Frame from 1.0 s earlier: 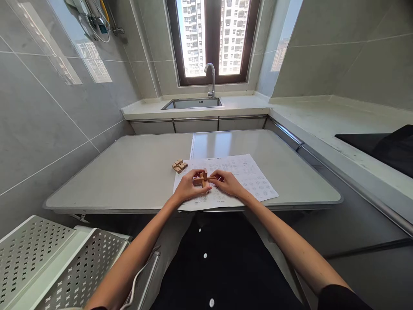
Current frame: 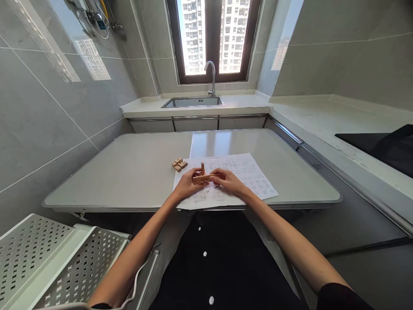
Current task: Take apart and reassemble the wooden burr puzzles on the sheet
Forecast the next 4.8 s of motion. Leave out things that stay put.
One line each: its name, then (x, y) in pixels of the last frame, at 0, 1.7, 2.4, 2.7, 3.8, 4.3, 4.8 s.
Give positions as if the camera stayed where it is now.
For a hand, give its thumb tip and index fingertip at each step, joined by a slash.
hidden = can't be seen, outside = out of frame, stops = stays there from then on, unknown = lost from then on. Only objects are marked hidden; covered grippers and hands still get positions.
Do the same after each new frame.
flat brown wooden piece with open notch: (201, 178) (211, 172) stops
flat brown slotted wooden piece: (203, 170) (199, 177) (201, 181) (202, 180) (202, 176) (211, 167) (215, 167)
flat brown slotted wooden piece: (199, 182) (194, 177) (194, 180) (194, 179) (196, 174) stops
left hand: (208, 185)/(205, 172) (187, 164)/(195, 173) (194, 166)/(196, 177) (194, 166)/(198, 176) (196, 168)/(199, 172) (197, 168)/(199, 168) (200, 172)/(204, 169)
right hand: (210, 178)/(210, 179) (216, 171)/(215, 171) (207, 183)/(205, 180) (208, 180)/(207, 179) (209, 176)/(208, 177) (217, 168)/(217, 170) (221, 169)/(221, 171)

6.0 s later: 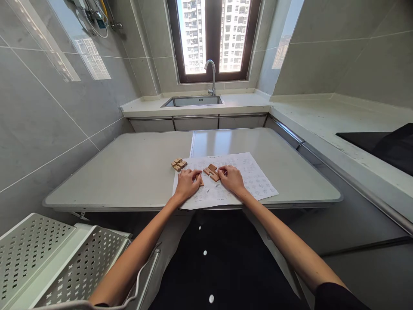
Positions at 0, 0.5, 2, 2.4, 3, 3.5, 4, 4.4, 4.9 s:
light wooden burr puzzle: (179, 164) (179, 164) (179, 164) (179, 164) (179, 164) (179, 164) (179, 164) (172, 161) (171, 161)
flat brown wooden piece with open notch: (211, 174) (211, 174) (205, 178) (200, 178) (194, 170) (190, 164) stops
flat brown slotted wooden piece: (214, 169) (213, 172) (206, 171) (203, 170) (200, 164) (196, 163) stops
flat brown slotted wooden piece: (201, 182) (201, 182) hidden hidden hidden (185, 167) (181, 167) stops
left hand: (200, 176)/(203, 173) (200, 176)/(202, 172) (210, 181)/(208, 170) (206, 181)/(205, 170) (201, 173)/(203, 163) (189, 174)/(194, 160) (179, 171)/(171, 155) (177, 168)/(171, 158) (176, 168)/(169, 156)
right hand: (219, 170)/(218, 172) (218, 172)/(216, 173) (211, 178)/(208, 177) (210, 179)/(207, 177) stops

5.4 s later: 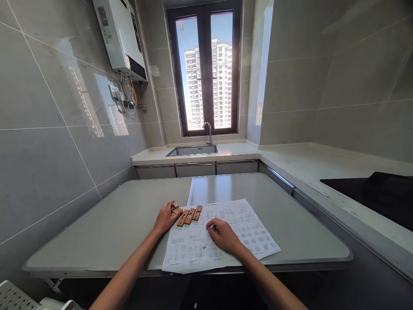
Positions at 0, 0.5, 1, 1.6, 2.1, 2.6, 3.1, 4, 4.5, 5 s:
light wooden burr puzzle: (175, 208) (200, 223) (210, 239) (207, 240) (204, 234) (205, 236) stops
left hand: (182, 211)/(176, 202) (205, 231)/(202, 209) (218, 252)/(215, 224) (209, 252)/(207, 226) (214, 248)/(207, 225) (216, 248)/(209, 225) (218, 252)/(213, 228) (217, 252)/(212, 228) (218, 254)/(214, 229) (217, 252)/(212, 227)
right hand: (211, 229)/(206, 231) (217, 222)/(213, 219) (219, 245)/(216, 239) (220, 238)/(221, 235) (222, 229)/(218, 227) (217, 233)/(214, 229) (214, 235)/(213, 231) (214, 236)/(211, 233) (216, 235)/(214, 232) (215, 230)/(214, 230)

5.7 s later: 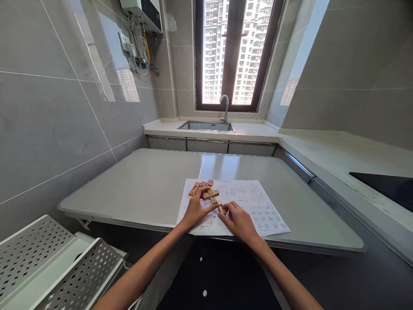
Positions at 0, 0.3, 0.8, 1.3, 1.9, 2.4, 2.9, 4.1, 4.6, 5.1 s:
light wooden burr puzzle: (212, 197) (215, 200) (218, 204) (218, 204) (217, 206) (218, 203) (220, 205) (219, 201) (250, 187) (258, 185)
left hand: (219, 205)/(211, 190) (221, 210)/(214, 191) (223, 216)/(219, 196) (223, 216)/(220, 196) (215, 200)/(217, 197) (224, 215)/(222, 194) (227, 219)/(224, 196) (223, 215)/(221, 192) (218, 203)/(218, 199) (219, 205)/(220, 207)
right hand: (220, 213)/(222, 211) (225, 209)/(222, 205) (225, 206)/(223, 203) (224, 206)/(223, 202) (222, 207)/(220, 203) (223, 205)/(223, 203) (222, 206)/(221, 202) (223, 200)/(227, 213) (249, 185)/(253, 191) unknown

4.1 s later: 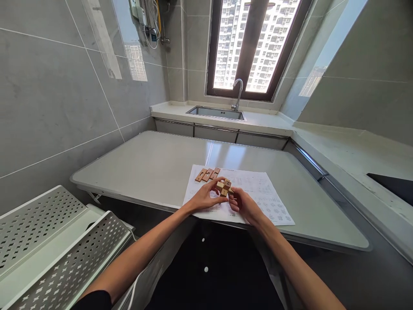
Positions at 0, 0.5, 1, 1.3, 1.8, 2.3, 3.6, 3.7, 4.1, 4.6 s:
light wooden burr puzzle: (225, 187) (257, 176) (265, 175) stops
flat brown wooden piece with open notch: (207, 175) (207, 175) (207, 175) (207, 175) (207, 175) (213, 174) (231, 188) stops
flat brown slotted wooden piece: (215, 173) (215, 173) (215, 173) (215, 173) (215, 173) (219, 173) (238, 189) (237, 186) (236, 182) (237, 183)
flat brown slotted wooden piece: (201, 175) (201, 175) (201, 175) (201, 175) (201, 175) hidden (226, 176) (227, 176) (231, 174) (233, 176)
left hand: (228, 200)/(228, 179) (224, 189)/(223, 185) (225, 191)/(225, 193) (226, 191)/(225, 193) (216, 181)/(215, 174) (217, 180)/(218, 171) (223, 177)/(222, 181) (224, 176)/(223, 181) (228, 178)/(230, 176) (226, 183)/(231, 175)
right hand: (230, 186)/(232, 199) (257, 174)/(260, 181) unknown

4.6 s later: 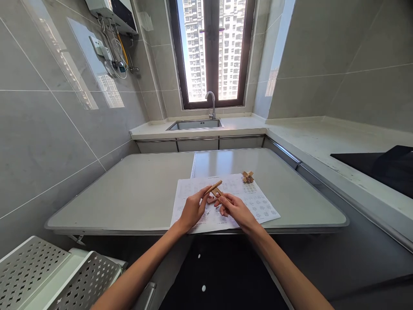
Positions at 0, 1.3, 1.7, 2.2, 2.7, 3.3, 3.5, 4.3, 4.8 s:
flat brown wooden piece with open notch: (212, 200) (212, 200) (212, 200) (212, 200) (215, 199) (219, 190) (218, 185) (222, 187) (222, 187)
flat brown slotted wooden piece: (217, 194) (216, 191) (215, 194) (201, 194) (202, 197) (201, 196) (206, 202) (211, 200) (213, 198)
flat brown slotted wooden piece: (214, 187) (218, 195) (218, 198) (204, 195) (205, 197) (205, 192) (209, 196) (212, 197) (216, 194)
left hand: (209, 195)/(213, 186) (212, 203)/(212, 196) (210, 196)/(217, 192) (201, 189)/(206, 194) (201, 191)/(206, 198) (209, 199)/(208, 194) (210, 202)/(207, 197) (208, 199)/(207, 193) (210, 197)/(212, 197)
right hand: (219, 196)/(215, 200) (219, 200)/(215, 202) (223, 201)/(224, 208) (221, 197)/(220, 198) (221, 199)/(218, 195) (225, 188)/(225, 194) (225, 187)/(222, 190) (228, 191)/(229, 192) (229, 191)/(228, 191)

